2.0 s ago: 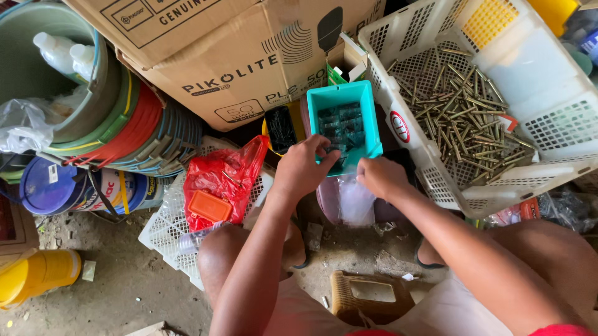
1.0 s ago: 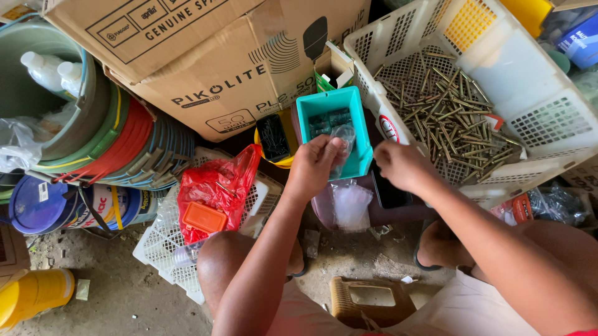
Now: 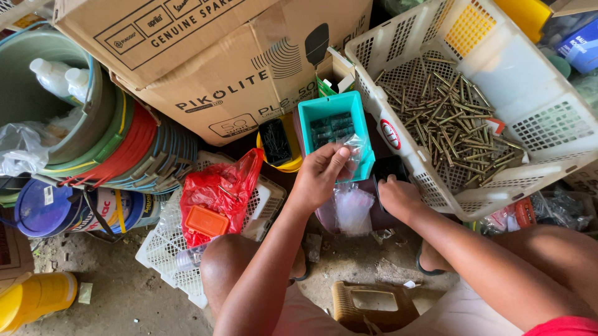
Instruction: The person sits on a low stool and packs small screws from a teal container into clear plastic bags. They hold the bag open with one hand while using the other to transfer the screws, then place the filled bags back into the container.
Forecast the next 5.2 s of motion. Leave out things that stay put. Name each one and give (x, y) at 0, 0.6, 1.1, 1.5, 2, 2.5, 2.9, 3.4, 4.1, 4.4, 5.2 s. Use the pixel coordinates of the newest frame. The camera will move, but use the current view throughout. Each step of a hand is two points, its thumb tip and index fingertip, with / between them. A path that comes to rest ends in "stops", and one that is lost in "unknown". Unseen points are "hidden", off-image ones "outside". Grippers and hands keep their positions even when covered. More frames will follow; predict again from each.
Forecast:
small clear plastic bag: (350, 155) (351, 155) (351, 158) (352, 159) (356, 158) (360, 168) (356, 156) (350, 157) stops
left hand: (349, 150)/(356, 156) (351, 148)/(361, 160) (350, 150)/(358, 161) (349, 150)/(359, 158) (351, 153)/(357, 155) (358, 162)/(350, 161) (359, 159)/(352, 155) (359, 160)/(353, 158) (353, 153)/(352, 155) (358, 159)/(354, 158) (352, 159)/(349, 160)
right hand: (385, 187)/(387, 185) (386, 184)/(384, 179) (385, 183)/(388, 184) (383, 182)/(386, 186) (384, 181)/(386, 180) (386, 180)/(389, 171) (384, 182)/(387, 177) (386, 180)/(388, 175) (382, 177)/(382, 172) (384, 179)/(386, 174) (382, 179)/(385, 187)

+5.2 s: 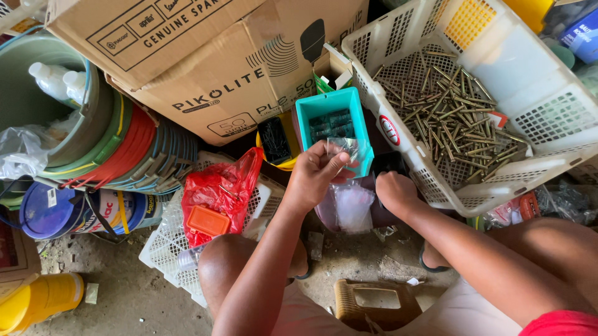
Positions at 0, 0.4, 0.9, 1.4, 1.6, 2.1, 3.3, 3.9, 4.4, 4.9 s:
small clear plastic bag: (345, 156) (353, 158) (344, 156) (345, 156) (345, 157) (346, 158) (368, 168) (373, 169) (366, 165) (366, 166)
pinch of small black screws: hidden hidden hidden hidden hidden hidden (380, 143) (374, 155) hidden hidden
left hand: (349, 155)/(346, 156) (349, 155)/(349, 154) (346, 148)/(353, 161) (346, 147)/(353, 164) (346, 147)/(353, 164) (345, 150)/(353, 160) (361, 160)/(363, 156) (370, 165)/(371, 155) (367, 162)/(372, 159) (367, 154)/(374, 160)
right hand: (383, 176)/(386, 184) (382, 181)/(388, 186) (383, 180)/(389, 187) (385, 177)/(390, 182) (385, 178)/(390, 182) (384, 173)/(387, 175) (395, 138)/(384, 137) (387, 146)/(381, 147) (383, 156)/(382, 148) (373, 150)/(375, 146)

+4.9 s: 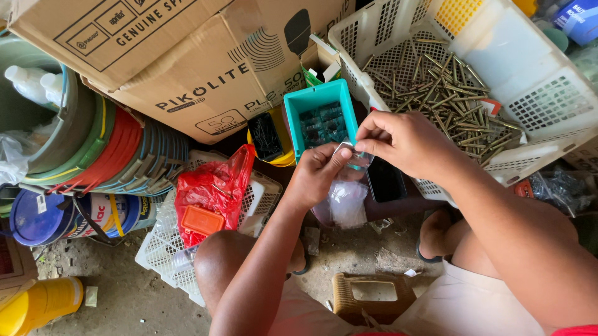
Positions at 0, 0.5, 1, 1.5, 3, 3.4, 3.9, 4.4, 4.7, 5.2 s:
small clear plastic bag: (353, 161) (346, 156) (343, 157) (345, 158) (340, 154) (334, 142) (332, 142) stops
left hand: (353, 148)/(362, 154) (345, 142)/(353, 149) (343, 143)/(354, 141) (324, 141)/(355, 138) (324, 139)/(344, 140) (308, 133)/(323, 135) stops
right hand: (359, 143)/(361, 139) (361, 145)/(358, 140) (359, 152)/(360, 142) (360, 145)/(361, 143) (356, 153)/(342, 149) (372, 158)/(376, 160) (378, 175)/(380, 174) (376, 174)/(381, 179) (385, 163)/(383, 173) (374, 159)/(373, 161)

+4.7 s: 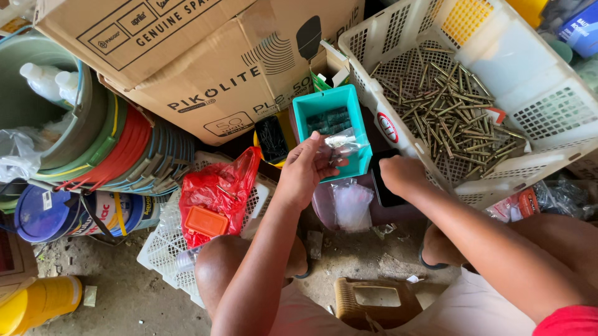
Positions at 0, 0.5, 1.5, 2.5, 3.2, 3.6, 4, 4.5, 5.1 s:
small clear plastic bag: (341, 147) (339, 147) (357, 154) (349, 152) (362, 150) (351, 139) (346, 137) (347, 139) (345, 142)
left hand: (316, 135)/(329, 143) (316, 135)/(331, 139) (338, 142)/(349, 153) (325, 138)/(349, 141) (354, 169)/(359, 139) (345, 157)/(346, 138) (327, 151)/(344, 134) (325, 149)/(345, 133) (320, 138)/(340, 138)
right hand: (391, 167)/(389, 177) (380, 163)/(379, 165) (378, 146)/(374, 136) (383, 141)/(382, 134) (381, 175)/(382, 173) (380, 179)/(385, 175) (377, 174)/(381, 177) (384, 171)/(383, 165) (383, 160)/(380, 164)

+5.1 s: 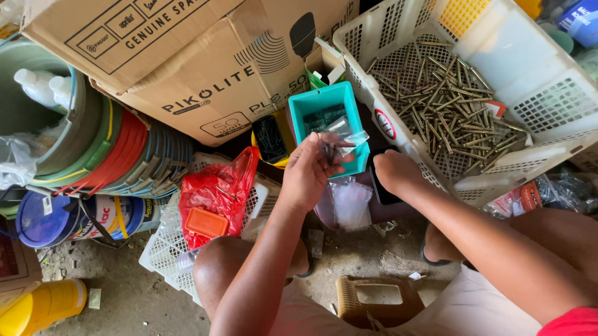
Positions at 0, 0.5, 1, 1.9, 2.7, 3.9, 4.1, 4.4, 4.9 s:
small clear plastic bag: (340, 141) (339, 145) (347, 149) (352, 149) (355, 148) (358, 152) (358, 151) (354, 153) (354, 155)
pinch of small black screws: hidden (380, 163) (372, 135) hidden hidden hidden hidden hidden hidden
left hand: (314, 138)/(335, 137) (311, 136)/(333, 138) (321, 140)/(339, 143) (350, 161)/(350, 144) (352, 156)/(357, 151) (337, 143)/(351, 145) (336, 143)/(348, 146) (334, 143)/(348, 148) (334, 143)/(354, 145)
right hand: (381, 157)/(378, 161) (384, 160)/(381, 160) (386, 131)/(379, 127) (379, 152)/(379, 148) (375, 152)/(371, 149) (371, 151)/(372, 156) (368, 150)/(372, 154) (365, 152)/(366, 155) (361, 161)/(360, 157)

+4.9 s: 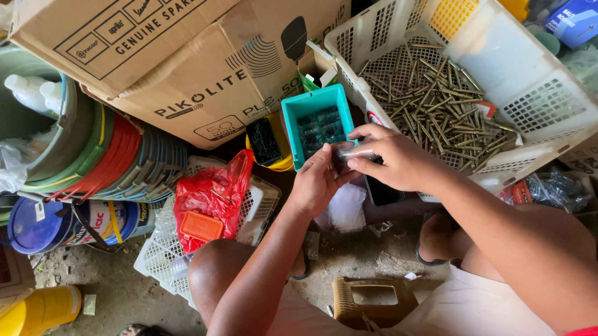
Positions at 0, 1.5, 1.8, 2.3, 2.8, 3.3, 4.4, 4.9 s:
small clear plastic bag: (346, 157) (348, 183) (351, 192) (328, 157) (330, 155) (332, 158) stops
left hand: (326, 145)/(346, 146) (340, 183)/(354, 168) (350, 199)/(360, 183) (314, 161)/(337, 153) (302, 154)/(341, 149) (328, 181)/(346, 151) (319, 186)/(347, 152) (319, 187)/(346, 153)
right hand: (352, 162)/(351, 158) (353, 169)/(355, 176) (348, 170)/(348, 171) (374, 167)/(377, 173) (374, 176)/(381, 177) (378, 170)/(382, 167) (374, 170)/(378, 187) (373, 167)/(378, 174)

